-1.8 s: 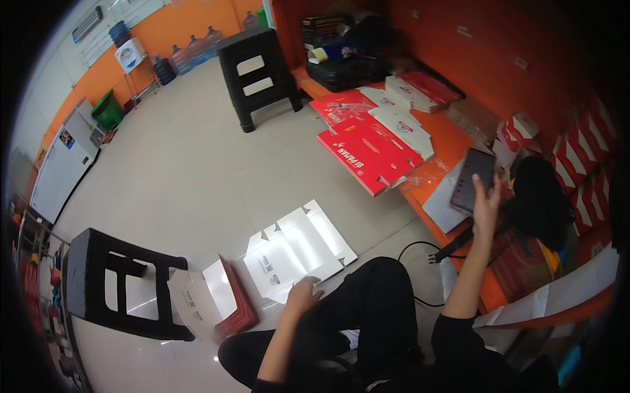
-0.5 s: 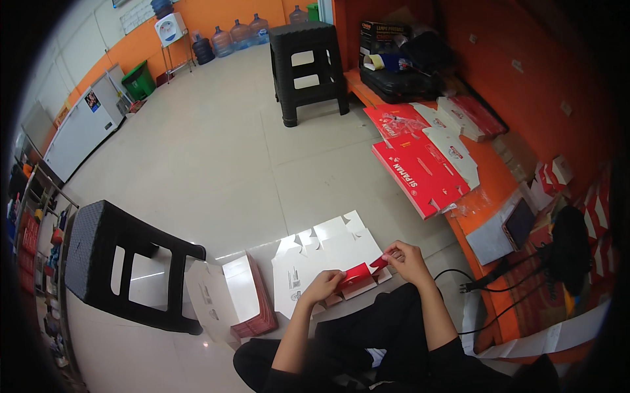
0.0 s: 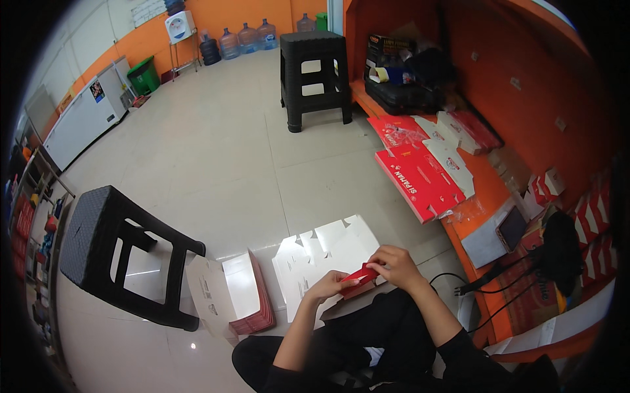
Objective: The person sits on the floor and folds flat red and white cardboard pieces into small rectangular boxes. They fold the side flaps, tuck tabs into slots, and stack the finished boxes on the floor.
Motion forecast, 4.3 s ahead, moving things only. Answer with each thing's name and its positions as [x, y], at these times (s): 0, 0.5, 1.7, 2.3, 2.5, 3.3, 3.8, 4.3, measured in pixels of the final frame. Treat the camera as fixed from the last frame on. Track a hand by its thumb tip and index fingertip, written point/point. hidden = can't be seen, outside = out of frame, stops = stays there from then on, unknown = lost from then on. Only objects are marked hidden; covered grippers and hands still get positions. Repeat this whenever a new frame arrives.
red and white cardboard box: [333, 263] [340, 265] [278, 229] [240, 280] [245, 289] stops
left hand: [358, 283]/[357, 285] [329, 247]/[349, 252] [311, 273]/[302, 259] [265, 325]/[266, 310] [265, 325]/[267, 309] [357, 298]/[350, 280] [354, 290]/[350, 286] [351, 259]/[348, 267]
right hand: [371, 266]/[374, 262] [354, 312]/[351, 309] [321, 262]/[320, 254] [243, 312]/[240, 311] [246, 322]/[254, 320] [392, 285]/[381, 271] [390, 284]/[380, 270] [390, 249]/[387, 246]

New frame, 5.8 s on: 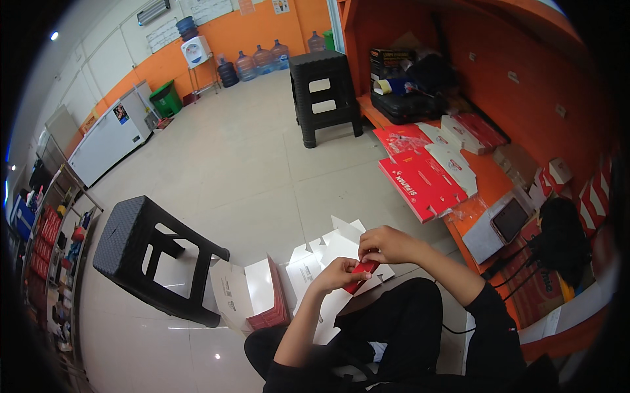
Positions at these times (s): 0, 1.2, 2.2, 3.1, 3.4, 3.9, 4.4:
red and white cardboard box: [345, 267] [309, 247] [303, 261] [287, 258] [286, 272] stops
left hand: [370, 277]/[366, 275] [286, 254]/[301, 249] [271, 269]/[276, 262] [277, 288]/[265, 279] [286, 297]/[273, 289] [295, 295]/[287, 287] [279, 298]/[288, 286]
right hand: [368, 260]/[365, 257] [354, 296]/[344, 296] [339, 277]/[345, 275] [345, 279]/[343, 284] [327, 295]/[327, 301] [337, 295]/[333, 293] [293, 274]/[296, 257]

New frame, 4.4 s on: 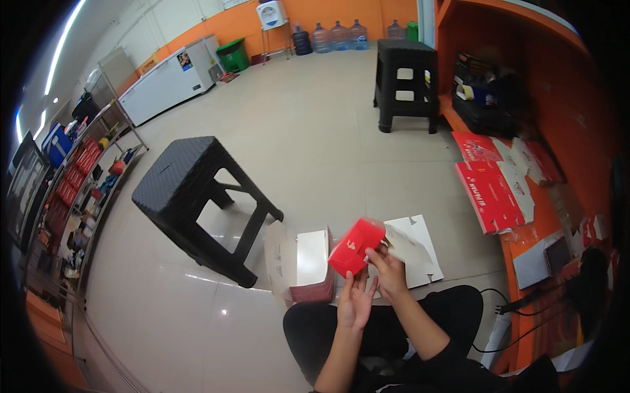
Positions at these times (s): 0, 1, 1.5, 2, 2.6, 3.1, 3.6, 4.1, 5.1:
red and white cardboard box: [360, 248] [312, 259] stops
red and white cardboard box: [411, 253] [411, 253] [393, 252] [395, 252] [395, 250] [395, 250] [404, 249] [416, 259] [410, 220]
left hand: [346, 273]/[355, 263] [290, 287]/[264, 281] [417, 293]/[413, 274] [407, 291]/[405, 277] [406, 287]/[405, 281] [409, 263]/[403, 266] [410, 255]/[408, 251] [415, 258]/[414, 257] [395, 225]/[408, 226]
right hand: [367, 252]/[373, 235] [330, 281]/[323, 266] [444, 285]/[432, 268] [442, 281]/[431, 267] [441, 279]/[434, 270] [443, 264]/[440, 262] [444, 252]/[444, 247] [442, 249]/[443, 244] [397, 302]/[377, 301]

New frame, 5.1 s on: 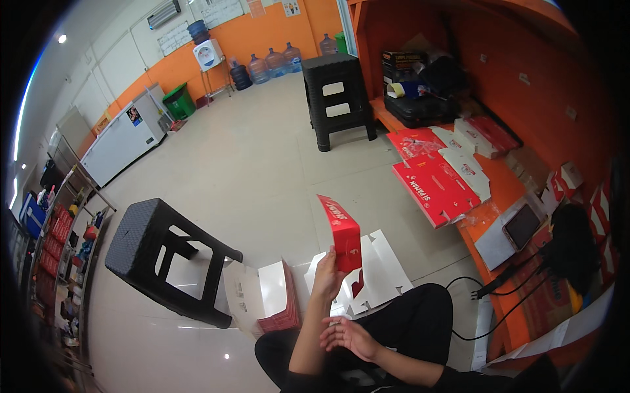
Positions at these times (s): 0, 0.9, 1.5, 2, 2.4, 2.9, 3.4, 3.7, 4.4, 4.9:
red and white cardboard box: [344, 239] [312, 260] [300, 264] [267, 273] [273, 288] stops
red and white cardboard box: [372, 273] [372, 273] [372, 273] [372, 273] [372, 273] [372, 273] [354, 276] [348, 276] [351, 261] [348, 267]
left hand: [328, 247]/[345, 244] [295, 283]/[293, 277] [314, 296]/[311, 286] [232, 326]/[227, 325] [243, 323]/[245, 317] [250, 316]/[230, 310] [382, 304]/[380, 290] [374, 287]/[371, 287] [363, 274]/[361, 267] [349, 265]/[355, 264]
right hand: [342, 320]/[325, 322] [344, 281]/[351, 274] [328, 281]/[332, 275] [261, 293]/[255, 290] [267, 322]/[267, 319] [335, 295]/[328, 285] [413, 286]/[392, 275] [402, 276]/[403, 271] [380, 263]/[381, 261] [369, 272]/[364, 268]

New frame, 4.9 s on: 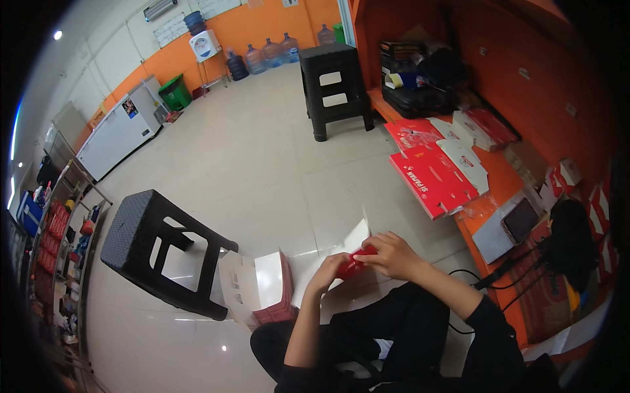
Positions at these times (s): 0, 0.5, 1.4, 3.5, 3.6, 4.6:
red and white cardboard box: [346, 257] [321, 217] [316, 244] [275, 285] [275, 285] [255, 282]
left hand: [348, 256]/[353, 254] [300, 238]/[318, 226] [308, 274]/[306, 269] [246, 308]/[240, 304] [247, 308]/[240, 303] [245, 304]/[225, 300]
right hand: [368, 263]/[362, 258] [361, 283]/[344, 285] [341, 272]/[345, 269] [265, 324]/[273, 317] [265, 324]/[273, 316] [424, 203]/[434, 198]

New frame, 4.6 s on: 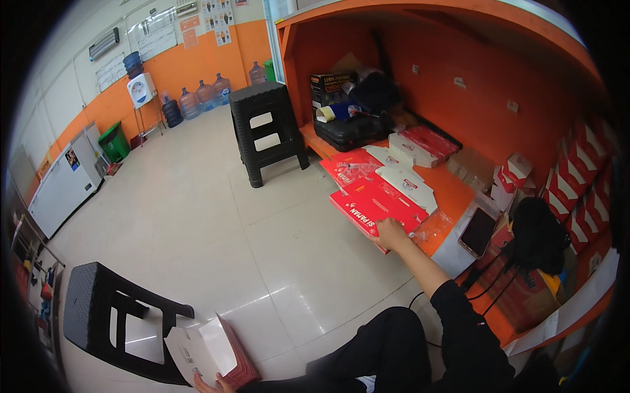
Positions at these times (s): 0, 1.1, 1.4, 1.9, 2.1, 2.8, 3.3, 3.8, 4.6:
stack of flat red and white box blanks: [384, 203] [380, 143] [294, 226] [294, 303] [296, 304] [289, 298] stops
left hand: [214, 374]/[194, 373] [242, 348]/[217, 340] [246, 296]/[241, 288] [264, 324]/[260, 322] [266, 328]/[263, 327] [272, 328]/[250, 325] [344, 329]/[330, 309] [342, 330]/[329, 311] [318, 331]/[315, 323]
right hand: [371, 237]/[380, 229] [422, 152]/[410, 143] [376, 227]/[368, 206] [340, 305]/[335, 289] [358, 315]/[342, 298] [347, 309]/[346, 306] [343, 306]/[339, 299] [340, 310]/[339, 305] [333, 316]/[332, 312]

